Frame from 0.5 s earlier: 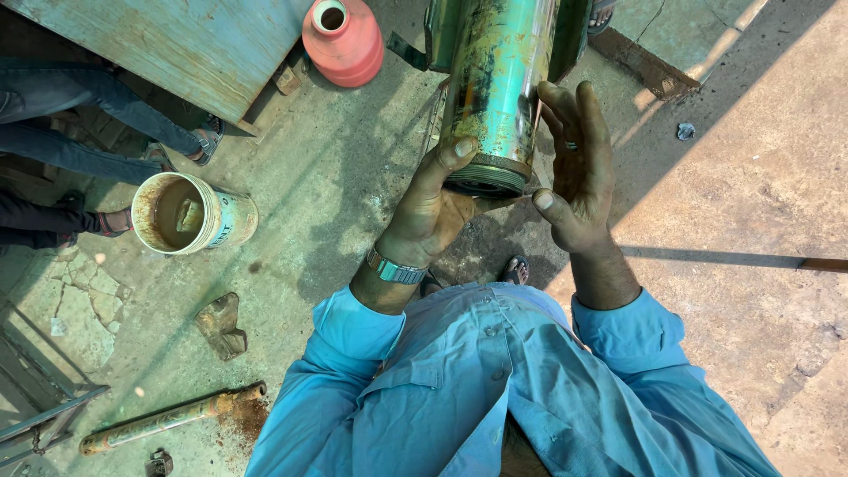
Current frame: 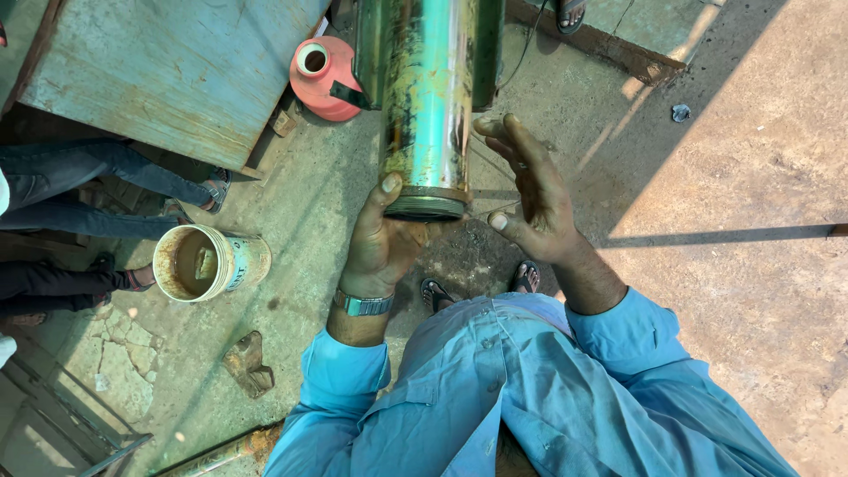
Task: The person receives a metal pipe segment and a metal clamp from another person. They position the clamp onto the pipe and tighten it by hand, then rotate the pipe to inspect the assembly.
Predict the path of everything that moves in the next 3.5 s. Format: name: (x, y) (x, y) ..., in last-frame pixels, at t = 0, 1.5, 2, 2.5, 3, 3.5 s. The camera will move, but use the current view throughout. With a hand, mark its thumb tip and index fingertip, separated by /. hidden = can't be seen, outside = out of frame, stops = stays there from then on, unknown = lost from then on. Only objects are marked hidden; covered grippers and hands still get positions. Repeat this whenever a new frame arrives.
large shiny metal pipe: (428, 80) (385, 75) (358, 87) (331, 115) (367, 80) (392, 49)
left hand: (391, 179)/(439, 159) (357, 201)/(362, 168) (397, 242)/(302, 202) (368, 259)/(284, 229) (408, 221)/(323, 180) (423, 215)/(341, 166)
right hand: (490, 218)/(513, 119) (516, 134)/(503, 77) (596, 109)/(570, 72) (608, 92)/(582, 59) outside outside

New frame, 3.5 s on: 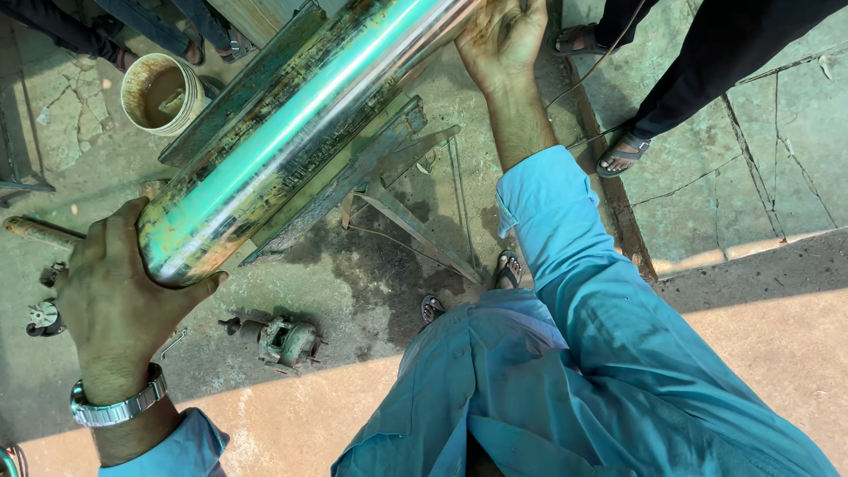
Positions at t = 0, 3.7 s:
large shiny metal pipe: (305, 117) (302, 142)
left hand: (215, 282)/(142, 202) (218, 302)/(153, 237)

